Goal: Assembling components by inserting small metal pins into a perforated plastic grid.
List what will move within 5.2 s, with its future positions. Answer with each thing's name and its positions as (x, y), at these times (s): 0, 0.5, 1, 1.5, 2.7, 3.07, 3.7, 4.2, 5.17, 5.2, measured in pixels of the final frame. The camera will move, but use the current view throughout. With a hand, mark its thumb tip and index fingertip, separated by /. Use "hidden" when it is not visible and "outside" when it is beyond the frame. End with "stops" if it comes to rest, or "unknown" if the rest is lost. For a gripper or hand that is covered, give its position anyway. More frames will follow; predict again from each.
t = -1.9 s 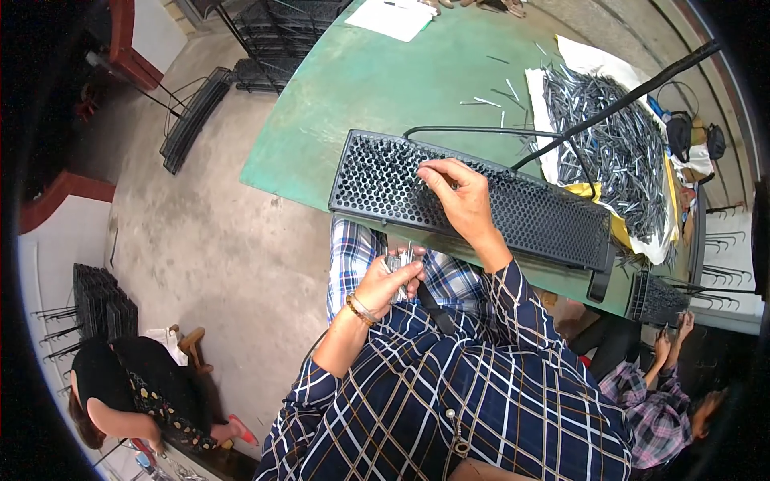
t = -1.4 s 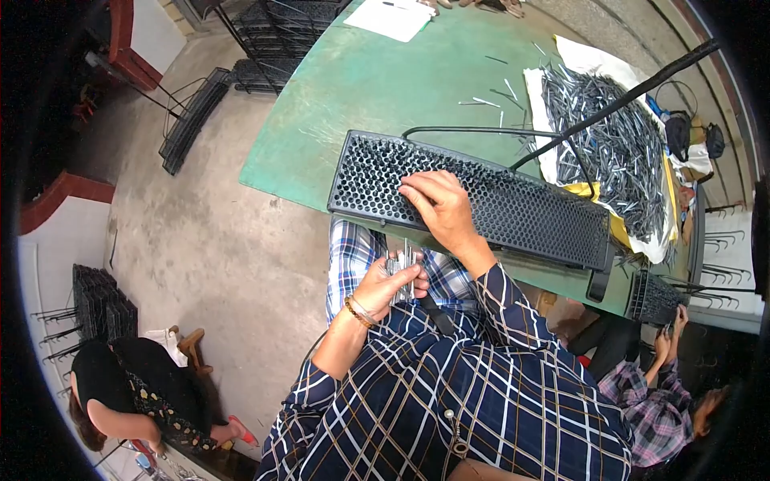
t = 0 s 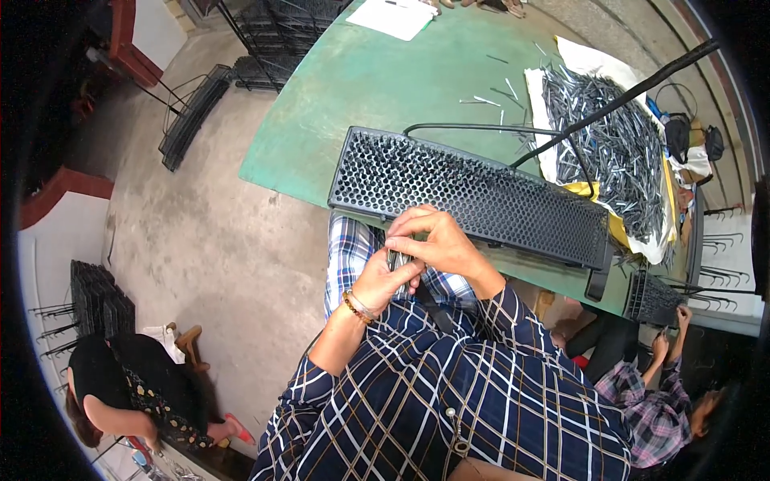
bundle of small metal pins: (398, 262) (403, 254) (405, 252) (403, 250) (411, 248) (411, 254) (405, 252) stops
left hand: (421, 262)/(422, 264) (422, 260)/(421, 256) (418, 255)/(422, 241) (414, 253)/(417, 238) (423, 250)/(426, 237) (424, 254)/(428, 248) (417, 249)/(421, 239) (419, 245)/(421, 236) (418, 252)/(418, 245) (417, 252)/(418, 245)
right hand: (393, 248)/(394, 240) (411, 211)/(412, 209) (424, 169)/(425, 165) (413, 182)/(417, 176) (437, 170)/(435, 168) (426, 175)/(427, 168) (421, 181)/(426, 176) (416, 216)/(416, 214) (410, 180)/(417, 172) (409, 180)/(416, 173)

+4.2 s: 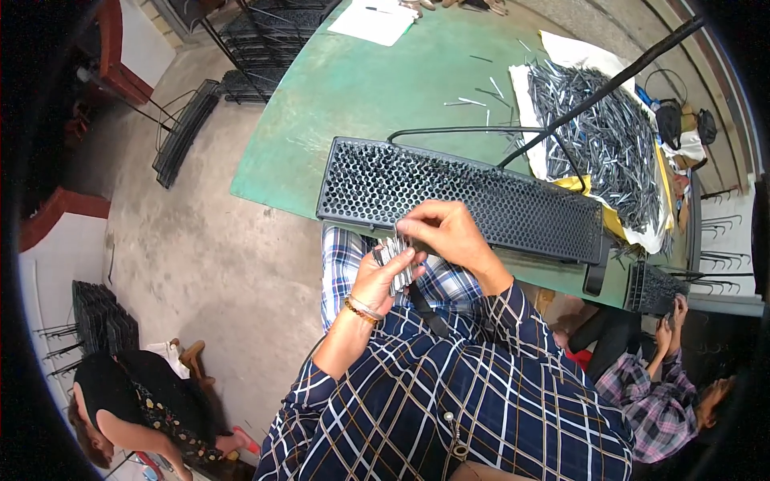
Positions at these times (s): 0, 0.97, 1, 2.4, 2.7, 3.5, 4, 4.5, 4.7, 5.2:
bundle of small metal pins: (396, 257) (396, 262) (396, 262) (405, 281) (400, 278) (375, 274) (371, 269) stops
left hand: (410, 251)/(412, 242) (409, 258)/(409, 251) (409, 258)/(409, 251) (416, 276)/(423, 268) (412, 270)/(419, 265) (387, 268)/(392, 259) (382, 261)/(388, 250) stops
right hand: (405, 223)/(405, 221) (396, 187)/(403, 179) (396, 187)/(402, 180) (416, 258)/(417, 257) (417, 248)/(415, 249) (361, 190)/(360, 183) (361, 212)/(364, 202) (384, 190)/(383, 188) (381, 180)/(382, 173) (364, 200)/(366, 190)

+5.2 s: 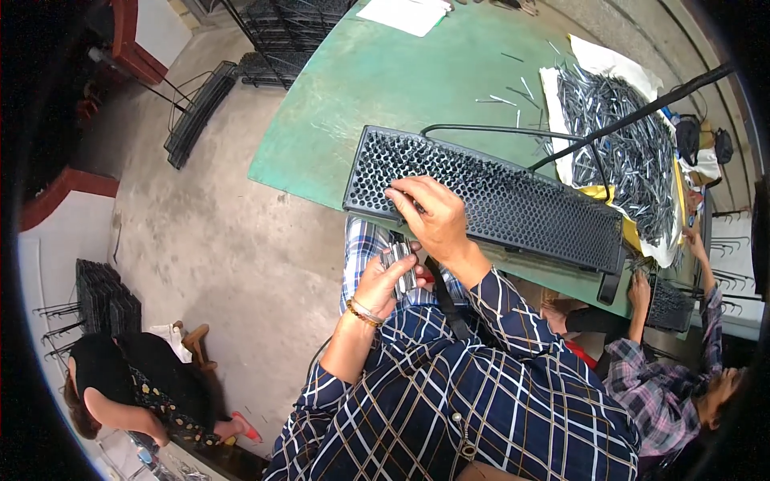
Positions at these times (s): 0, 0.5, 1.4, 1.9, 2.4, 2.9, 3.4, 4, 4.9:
bundle of small metal pins: (399, 262) (400, 263) (394, 259) (387, 263) (390, 264) (380, 258) stops
left hand: (412, 256)/(417, 246) (413, 259)/(417, 248) (407, 253)/(410, 242) (395, 251)/(401, 245) (400, 259)/(405, 251) (389, 247)/(392, 237) (386, 240)/(392, 234) (392, 250)/(397, 240) (394, 244)/(398, 236)
right hand: (395, 193)/(399, 183) (400, 194)/(402, 185) (402, 222)/(402, 218) (389, 195)/(387, 188) (351, 190)/(350, 180) (376, 224)/(378, 214) (375, 185)/(374, 179) (354, 196)/(356, 187) (384, 230)/(389, 225)

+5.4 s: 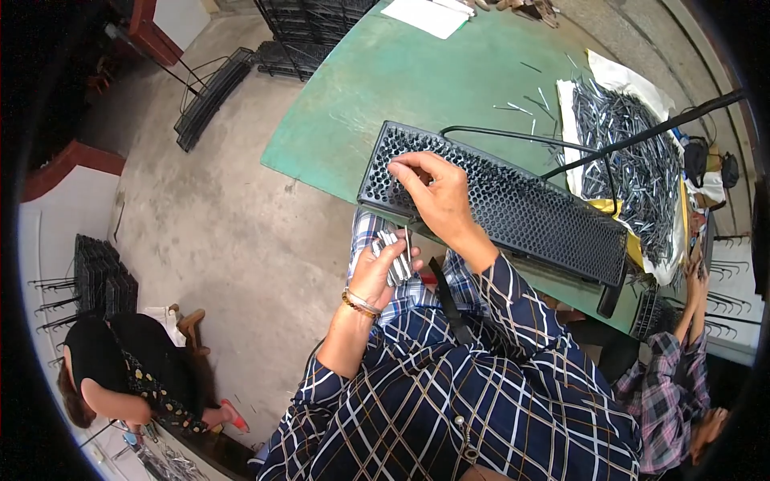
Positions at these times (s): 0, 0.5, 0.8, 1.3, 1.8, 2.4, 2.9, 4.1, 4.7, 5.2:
right hand: (391, 173)/(392, 167) (383, 181)/(382, 172) (377, 195)/(377, 186) (389, 224)/(392, 217) (390, 179)/(388, 173) (384, 206)/(388, 198) (401, 178)/(402, 175) (409, 219)/(410, 220) (404, 186)/(402, 179) (404, 197)/(405, 190)

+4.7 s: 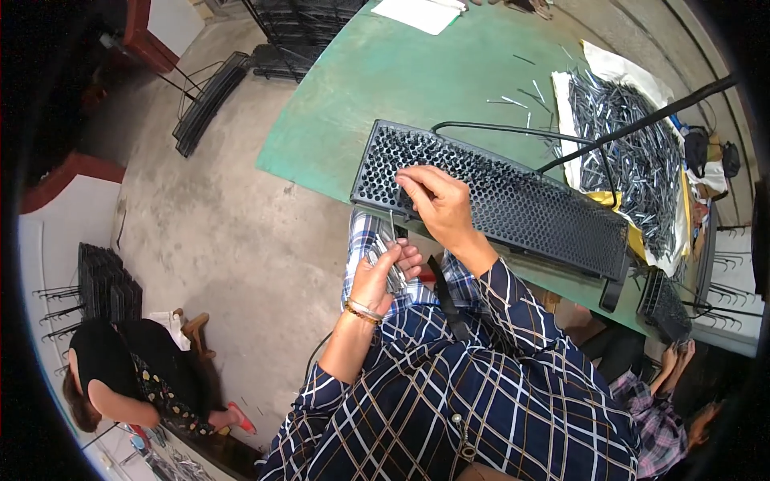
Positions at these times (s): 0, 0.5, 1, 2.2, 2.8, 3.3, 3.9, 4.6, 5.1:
bundle of small metal pins: (387, 260) (385, 257) (386, 235) (387, 246) (415, 260) (405, 261) (419, 263) (425, 249) (427, 255)
left hand: (398, 246)/(404, 242) (389, 237)/(394, 234) (387, 216)/(392, 211) (393, 234)/(401, 231) (427, 251)/(436, 244) (417, 251)/(428, 250) (433, 249)/(445, 251) (438, 235)/(449, 236) (442, 248)/(450, 243)
right hand: (406, 181)/(404, 174) (406, 192)/(406, 185) (401, 194)/(402, 189) (401, 196)/(401, 186) (419, 181)/(420, 173) (413, 196)/(414, 189) (422, 235)/(421, 231) (457, 202)/(454, 202) (436, 180)/(437, 173)

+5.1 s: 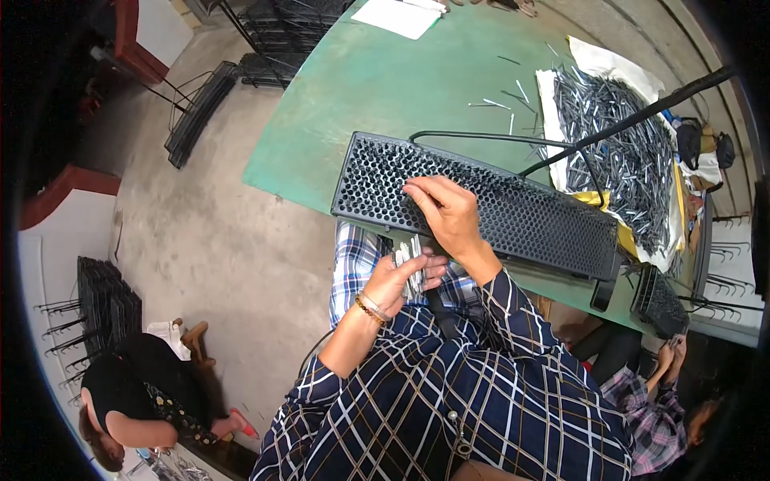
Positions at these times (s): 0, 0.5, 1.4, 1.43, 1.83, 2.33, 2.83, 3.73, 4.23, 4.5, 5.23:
right hand: (413, 191)/(414, 184) (408, 209)/(413, 198) (423, 191)/(425, 184) (423, 192)/(424, 184) (425, 192)/(426, 185) (422, 198)/(421, 191) (417, 202)/(417, 192) (420, 214)/(416, 199) (416, 223)/(414, 222) (410, 192)/(409, 185) (399, 207)/(398, 193)

